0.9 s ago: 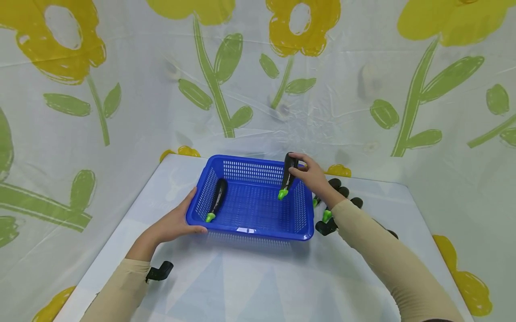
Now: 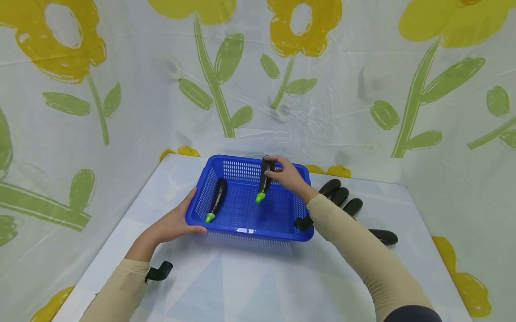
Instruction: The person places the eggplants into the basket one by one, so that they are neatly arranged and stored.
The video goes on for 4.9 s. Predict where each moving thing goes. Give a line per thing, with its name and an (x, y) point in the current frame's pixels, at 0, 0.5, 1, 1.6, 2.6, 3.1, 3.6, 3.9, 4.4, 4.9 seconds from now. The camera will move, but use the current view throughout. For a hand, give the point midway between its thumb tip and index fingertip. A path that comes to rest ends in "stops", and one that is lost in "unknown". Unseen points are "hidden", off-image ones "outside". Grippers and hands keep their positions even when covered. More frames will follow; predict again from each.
dark purple eggplant with green stem: (265, 180) (254, 184) (246, 189) (238, 193) (232, 200) stops
right hand: (263, 166) (251, 170) (242, 174) (234, 180) (228, 188) (229, 186) (232, 183) (233, 181) (242, 178) (258, 174)

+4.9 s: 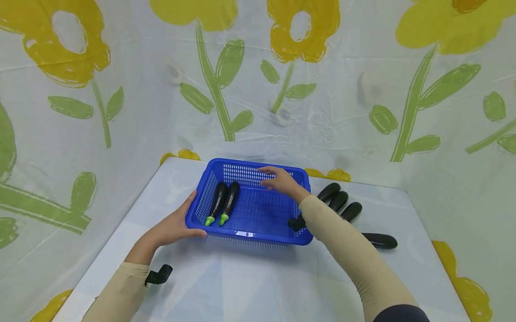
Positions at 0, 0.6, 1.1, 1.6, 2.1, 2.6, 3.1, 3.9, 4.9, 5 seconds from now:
right hand: (258, 177) (269, 178) (281, 172) (295, 170) (308, 172) (321, 178) (330, 186) (347, 195) (353, 204) (352, 205)

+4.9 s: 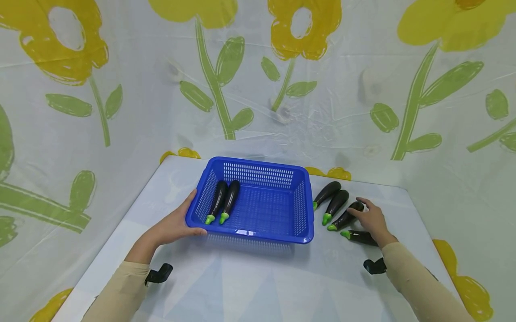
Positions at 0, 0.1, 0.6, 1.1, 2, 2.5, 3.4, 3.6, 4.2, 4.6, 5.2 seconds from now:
dark purple eggplant with green stem: (347, 216) (347, 216) (346, 215) (346, 216) (347, 215) (344, 210) (334, 203) (331, 202) (326, 195) (320, 191) (309, 187)
right hand: (353, 203) (353, 203) (351, 204) (353, 205) (352, 201) (349, 197) (340, 189) (339, 187) (334, 181) (329, 175) (316, 172)

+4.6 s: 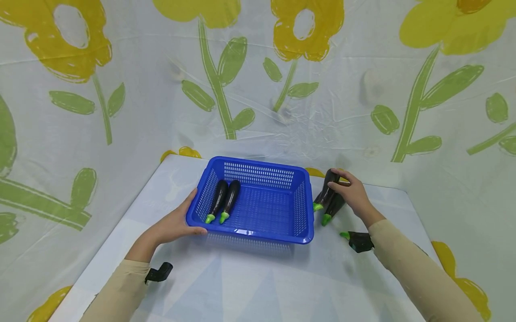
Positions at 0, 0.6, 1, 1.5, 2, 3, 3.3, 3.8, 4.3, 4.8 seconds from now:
dark purple eggplant with green stem: (326, 190) (315, 186) (302, 186) (292, 183) (278, 183) (255, 192) (253, 195) (248, 201) (243, 203) (243, 203)
right hand: (330, 176) (317, 173) (304, 171) (293, 168) (278, 169) (252, 178) (249, 182) (244, 188) (241, 190) (245, 188)

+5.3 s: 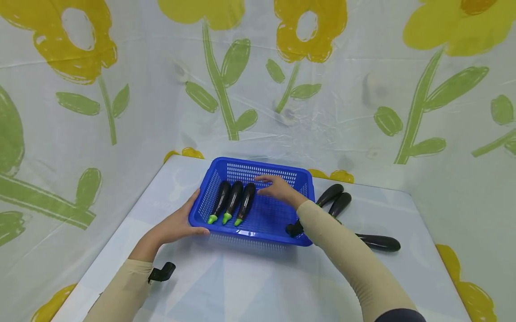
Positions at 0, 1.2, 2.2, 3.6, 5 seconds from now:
right hand: (255, 186) (275, 179) (299, 174) (333, 185) (338, 197)

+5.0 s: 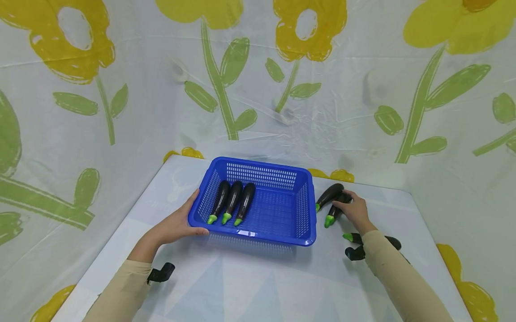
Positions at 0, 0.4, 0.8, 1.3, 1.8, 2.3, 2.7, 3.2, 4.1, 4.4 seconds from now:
dark purple eggplant with green stem: (337, 208) (338, 209) (338, 209) (340, 209) (340, 205) (336, 204) (334, 201) (330, 196) (322, 189) (314, 186)
right hand: (339, 196) (339, 197) (340, 197) (342, 195) (342, 191) (339, 189) (336, 186) (333, 181) (323, 172) (316, 171)

